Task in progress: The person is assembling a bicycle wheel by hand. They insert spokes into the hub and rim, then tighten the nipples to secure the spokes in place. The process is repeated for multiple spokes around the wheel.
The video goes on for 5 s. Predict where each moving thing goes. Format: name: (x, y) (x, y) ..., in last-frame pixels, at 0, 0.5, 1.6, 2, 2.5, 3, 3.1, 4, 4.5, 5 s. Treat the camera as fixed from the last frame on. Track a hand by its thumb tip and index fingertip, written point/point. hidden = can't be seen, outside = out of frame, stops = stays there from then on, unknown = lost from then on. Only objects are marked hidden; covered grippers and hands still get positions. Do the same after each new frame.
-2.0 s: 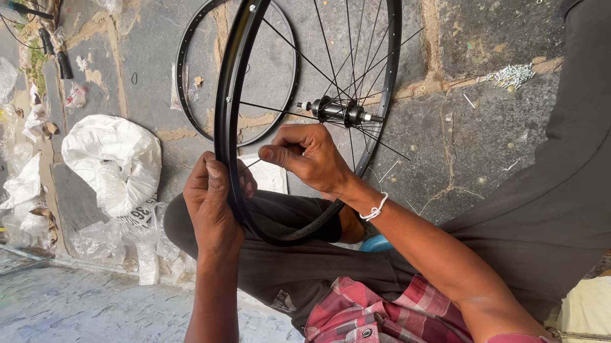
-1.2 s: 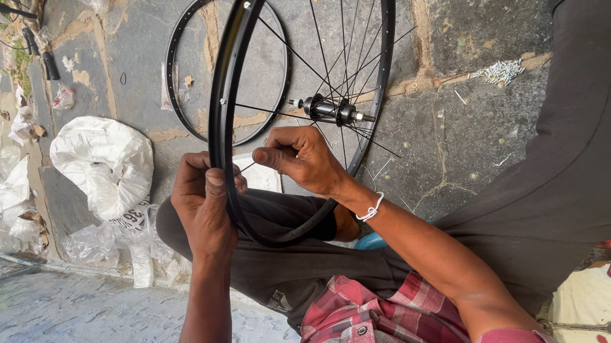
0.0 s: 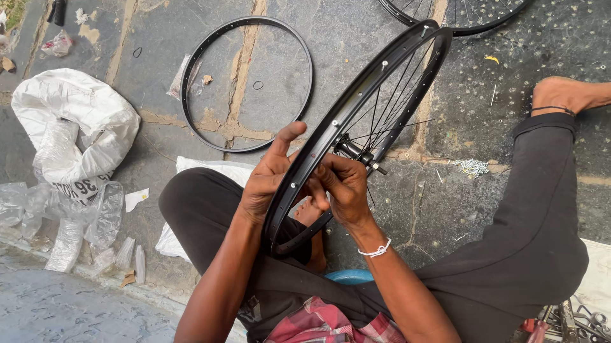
black bicycle wheel with hub and partly laced spokes: (351, 151) (364, 149) (368, 133) (379, 124) (377, 118) (364, 126) (366, 127) (370, 124) (374, 129) (374, 134)
left hand: (297, 178)/(303, 154) (290, 170)/(297, 137) (341, 209)/(325, 191) (366, 213)/(351, 183) (362, 210)/(346, 183) (359, 204)/(343, 175) (358, 205)/(342, 176) (360, 214)/(342, 178) (359, 210)/(340, 177) (361, 211)/(358, 170)
right hand: (320, 169)/(311, 179) (313, 168)/(311, 186) (350, 187)/(353, 183) (317, 151)/(317, 150) (331, 138)/(353, 120) (370, 164)/(378, 162) (363, 160)/(364, 162) (364, 183)/(368, 170) (376, 169)/(389, 163) (372, 176)/(373, 164)

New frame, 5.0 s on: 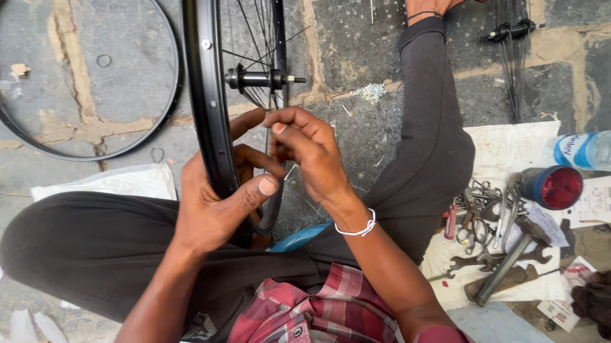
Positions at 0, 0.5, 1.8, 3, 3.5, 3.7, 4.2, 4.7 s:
black bicycle wheel with hub and partly laced spokes: (258, 78) (246, 63) (204, 84) (249, 90) (257, 91) (259, 86) (260, 92) (258, 91)
left hand: (275, 175)/(255, 129) (255, 151)/(227, 136) (291, 149)/(262, 130) (186, 187)/(176, 149) (174, 202)/(168, 163) (174, 206)/(168, 166) (179, 206)/(173, 161) (183, 201)/(176, 159)
right hand: (272, 128)/(268, 113) (372, 102)/(382, 97) (268, 140)/(249, 95) (209, 184)/(192, 178) (191, 197)/(177, 196) (199, 208)/(175, 170) (206, 171)/(209, 187) (210, 206)/(183, 182)

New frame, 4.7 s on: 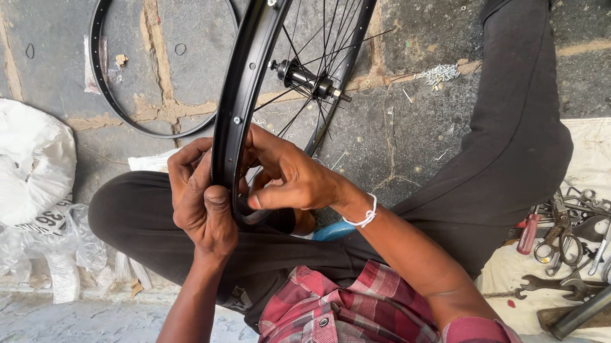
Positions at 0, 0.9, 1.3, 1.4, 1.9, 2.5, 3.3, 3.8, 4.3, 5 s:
black bicycle wheel with hub and partly laced spokes: (305, 80) (293, 86) (306, 89) (312, 90) (314, 94) (309, 87) (308, 97) (305, 91) (284, 95) (271, 91)
left hand: (219, 189)/(220, 147) (177, 197)/(188, 176) (186, 192)/(219, 176) (191, 192)/(226, 178) (203, 192)/(235, 182) (224, 192)/(247, 194) (251, 183)/(275, 171) (250, 175)/(276, 156) (227, 129)/(256, 147) (176, 165)/(208, 175)
right hand: (247, 194)/(227, 168) (358, 59)/(362, 50) (373, 49)/(373, 37) (382, 32)/(382, 19) (385, 33)/(383, 23) outside outside outside (262, 116)/(266, 143) (364, 83)/(365, 76)

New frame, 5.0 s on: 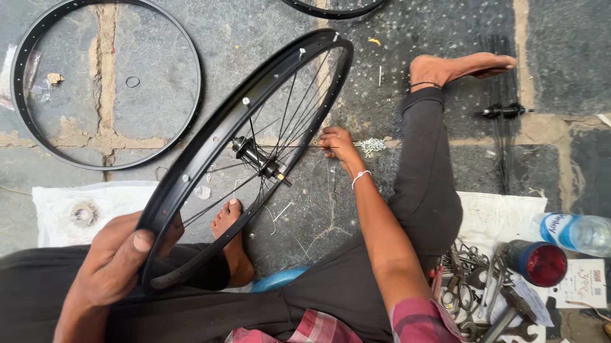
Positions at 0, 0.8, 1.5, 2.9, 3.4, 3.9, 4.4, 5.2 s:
black bicycle wheel with hub and partly laced spokes: (256, 157) (266, 176) (274, 175) (293, 176) (291, 188) (293, 179) (291, 171) (279, 156)
left hand: (145, 233)/(176, 239) (148, 266)/(187, 268) (181, 241)/(200, 240) (181, 269)/(185, 257) (171, 274)/(167, 255) (175, 251)/(171, 231) (225, 269)/(194, 212) (291, 236)/(268, 212)
right hand: (323, 142)/(324, 135) (320, 133)/(322, 128) (226, 209)/(230, 226) (223, 217)/(232, 238) (224, 231)/(233, 249) (228, 220)/(237, 238) (243, 212)/(243, 227) (378, 158)/(386, 151)

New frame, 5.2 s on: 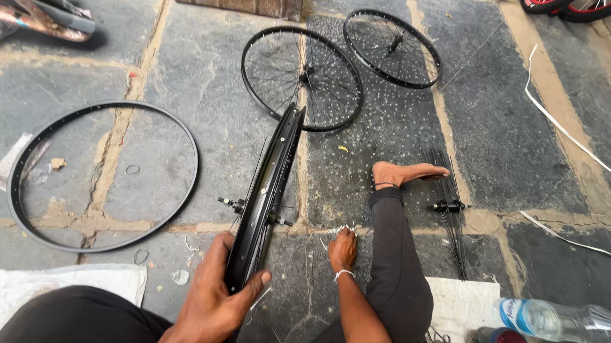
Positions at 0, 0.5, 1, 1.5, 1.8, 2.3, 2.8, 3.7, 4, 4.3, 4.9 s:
black bicycle wheel with hub and partly laced spokes: (260, 212) (253, 213) (233, 220) (251, 210) (272, 222) (247, 241) (253, 244) (268, 237) (275, 239) stops
left hand: (266, 274)/(248, 256) (293, 261)/(276, 226) (293, 259)/(274, 239) (271, 250)/(267, 251) (197, 287)/(205, 295) (144, 313)/(154, 329) (147, 321)/(158, 338) (190, 288)/(204, 284) (193, 314)/(196, 295) (187, 314)/(204, 291) (192, 315)/(204, 295)
right hand: (337, 240)/(342, 234) (356, 184)/(358, 176) (276, 240)/(272, 211) (331, 197)/(336, 190) (309, 225)/(308, 221) (286, 228)/(288, 226) (300, 209)/(300, 203) (214, 274)/(225, 288) (225, 278)/(225, 295) (225, 279)/(226, 295) (225, 279)/(232, 297)

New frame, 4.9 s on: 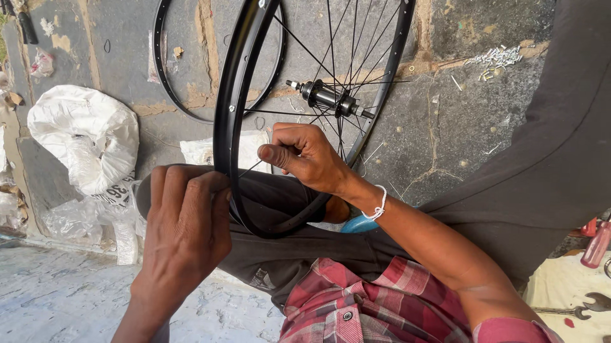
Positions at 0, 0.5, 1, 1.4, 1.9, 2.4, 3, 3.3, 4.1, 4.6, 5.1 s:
black bicycle wheel with hub and partly laced spokes: (328, 98) (327, 100) (330, 95) (334, 94) (327, 93) (360, 56) (362, 47) (371, 37) (362, 58) (353, 50) (329, 41)
left hand: (223, 193)/(223, 175) (217, 183)/(211, 171) (242, 182)/(249, 147) (244, 178)/(248, 140) (199, 169)/(229, 124) (340, 157)/(311, 112) (345, 162)/(316, 122) (343, 167)/(317, 127) (360, 195)/(328, 151) (346, 174)/(338, 136) (334, 142)/(304, 122)
right hand: (264, 154)/(292, 167) (265, 156)/(289, 170) (272, 154)/(294, 166) (274, 154)/(293, 167) (281, 144)/(286, 144) (326, 113)/(340, 96) (322, 103)/(324, 90) (312, 5)/outside (370, 117)/(380, 108) (354, 117)/(346, 102) (550, 58)/(560, 44)

